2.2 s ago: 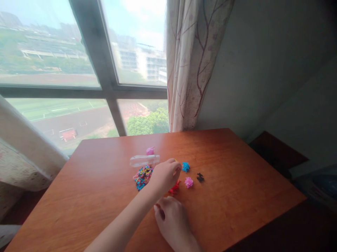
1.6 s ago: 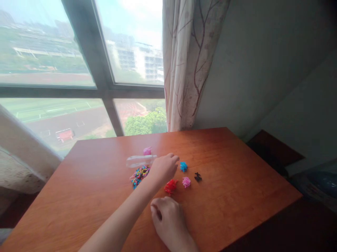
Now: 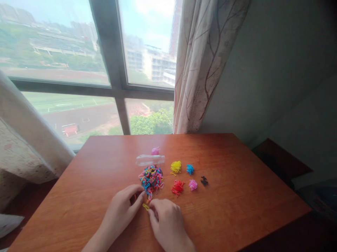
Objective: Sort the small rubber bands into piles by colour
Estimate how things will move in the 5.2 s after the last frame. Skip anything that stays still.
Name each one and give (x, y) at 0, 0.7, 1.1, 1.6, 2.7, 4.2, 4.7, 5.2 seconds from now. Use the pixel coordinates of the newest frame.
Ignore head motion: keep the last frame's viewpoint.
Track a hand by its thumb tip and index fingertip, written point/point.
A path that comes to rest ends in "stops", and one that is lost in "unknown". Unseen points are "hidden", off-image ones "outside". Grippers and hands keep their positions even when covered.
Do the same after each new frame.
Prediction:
yellow rubber band: (146, 206) (146, 204) (152, 202) (151, 205) (177, 171) hidden hidden hidden
left hand: (145, 194)/(146, 197) (145, 195)/(146, 198) (145, 195)/(147, 198) (145, 195)/(147, 198) (145, 196)/(146, 200) (146, 199)/(150, 200) (147, 199)/(150, 201) (148, 198)/(152, 201)
right hand: (155, 212)/(151, 213) (152, 211)/(147, 212) (167, 197)/(163, 200) (158, 205)/(153, 205) (180, 174)/(179, 174) (158, 198)/(154, 200) (159, 199)/(156, 199) (159, 200)/(155, 193)

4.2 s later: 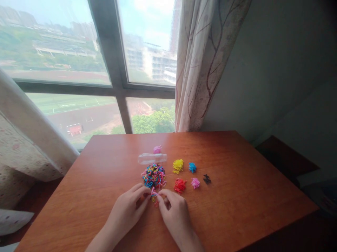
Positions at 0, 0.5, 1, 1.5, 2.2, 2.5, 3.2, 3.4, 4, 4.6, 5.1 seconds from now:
pink rubber band: (155, 194) (156, 193) (156, 195) (158, 195) (198, 182) hidden hidden hidden hidden hidden hidden
red rubber band: hidden hidden hidden (156, 205) (156, 205) (156, 205) (156, 205) (156, 205) (157, 211) (158, 217) (158, 214)
left hand: (149, 197)/(152, 197) (149, 197)/(153, 199) (150, 196)/(155, 198) (149, 196)/(152, 197) (148, 197)/(150, 201) (147, 197)/(151, 199) (146, 198)/(150, 201) (146, 198)/(152, 201) (166, 189)/(168, 194) (164, 184)/(166, 187) (144, 196)/(148, 196)
right hand: (160, 196)/(157, 198) (161, 196)/(159, 197) (161, 198)/(157, 191) (161, 197)/(157, 199) (199, 184)/(199, 188) (203, 182)/(202, 186) (166, 202)/(161, 203) (163, 205)/(157, 202) (164, 213)/(161, 215) (164, 217)/(161, 220) (165, 216)/(163, 223)

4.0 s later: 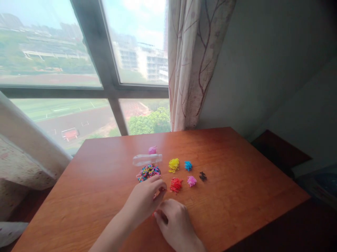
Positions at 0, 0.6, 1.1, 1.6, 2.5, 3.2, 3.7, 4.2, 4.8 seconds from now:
red rubber band: (153, 212) (154, 219) (154, 215) (172, 191) hidden hidden hidden hidden hidden
left hand: (161, 190)/(164, 194) (159, 185)/(162, 188) (140, 199)/(144, 198) (140, 199)/(144, 199) (138, 194)/(140, 193) (140, 195)/(143, 195) (141, 197)/(145, 196) (142, 199)/(148, 198) (139, 204)/(148, 202)
right hand: (161, 214)/(157, 216) (161, 218)/(158, 221) (161, 217)/(160, 224) (175, 196)/(172, 201) (162, 207)/(158, 214) (162, 208)/(160, 215) (162, 208)/(160, 215) (162, 207)/(157, 211) (158, 201)/(155, 206)

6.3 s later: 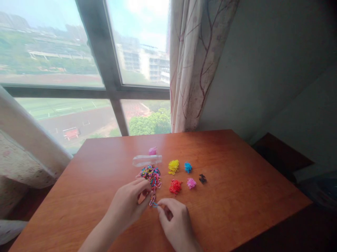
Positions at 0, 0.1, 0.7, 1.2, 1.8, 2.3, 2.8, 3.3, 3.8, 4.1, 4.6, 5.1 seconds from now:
blue rubber band: (155, 204) (156, 204) (157, 204) (157, 204) (181, 178) (189, 165) hidden hidden hidden hidden hidden hidden
black rubber band: hidden hidden hidden hidden hidden hidden hidden (154, 199) (154, 197) (159, 200) (172, 201) (203, 180)
left hand: (148, 193)/(147, 200) (147, 200)/(151, 203) (147, 205)/(153, 207) (149, 205)/(151, 211) (147, 200)/(154, 204) (145, 200)/(152, 201) (146, 199)/(152, 200) (146, 198)/(152, 199) (145, 198)/(151, 198) (147, 197)/(152, 199) (150, 198)/(155, 200) (148, 199)/(155, 200)
right hand: (161, 210)/(156, 209) (161, 209)/(156, 209) (162, 206)/(159, 208) (162, 207)/(159, 208) (185, 180)/(183, 183) (192, 167)/(190, 167) (169, 192)/(165, 193) (159, 205)/(156, 203) (162, 203)/(158, 206) (167, 206)/(162, 208) (178, 205)/(175, 210) (207, 181)/(204, 183)

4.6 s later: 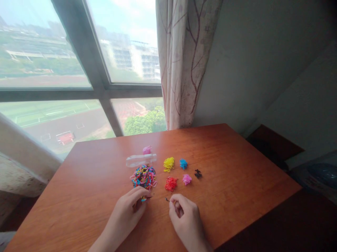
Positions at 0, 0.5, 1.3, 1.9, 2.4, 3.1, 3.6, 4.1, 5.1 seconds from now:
black rubber band: (167, 200) (199, 175) hidden hidden hidden hidden hidden hidden hidden
black rubber band: (150, 197) (149, 198) (199, 175) (197, 179) (194, 182) hidden hidden hidden hidden
pink rubber band: (146, 201) (146, 201) (146, 201) (146, 201) (146, 201) (146, 201) (146, 201) (145, 204) (189, 179)
left hand: (145, 199)/(150, 200) (143, 200)/(150, 200) (195, 175)/(199, 175) (168, 174)/(172, 175) (132, 194)/(135, 197) (129, 196)/(136, 195) (130, 202)/(139, 201) (132, 203)/(141, 203) (137, 201)/(141, 203)
right hand: (174, 203)/(171, 208) (202, 176)/(199, 178) (171, 211)/(167, 219) (172, 214)/(167, 219) (195, 189)/(193, 189) (197, 187)/(195, 179) (160, 206)/(150, 201) (154, 201)/(149, 204) (194, 178)/(192, 180)

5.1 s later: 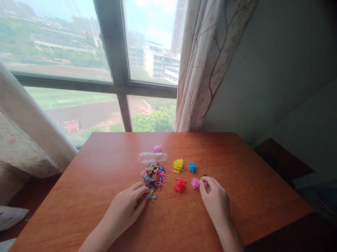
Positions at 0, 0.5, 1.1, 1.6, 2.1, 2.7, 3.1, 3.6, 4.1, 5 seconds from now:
pink rubber band: hidden hidden (161, 187) (168, 190) (197, 184) hidden hidden hidden hidden hidden
left hand: (147, 195)/(150, 199) (146, 196)/(150, 199) (145, 195)/(150, 198) (145, 195)/(150, 197) (145, 194)/(151, 197) (144, 187)/(147, 187) (146, 188)/(151, 180) (144, 189)/(145, 189) (145, 193)/(145, 193) (141, 197)/(145, 198)
right hand: (203, 182)/(200, 184) (172, 195)/(168, 197) (164, 193)/(161, 196) (172, 195)/(170, 199) (201, 185)/(199, 188) (171, 197)/(167, 201) (166, 203)/(162, 208) stops

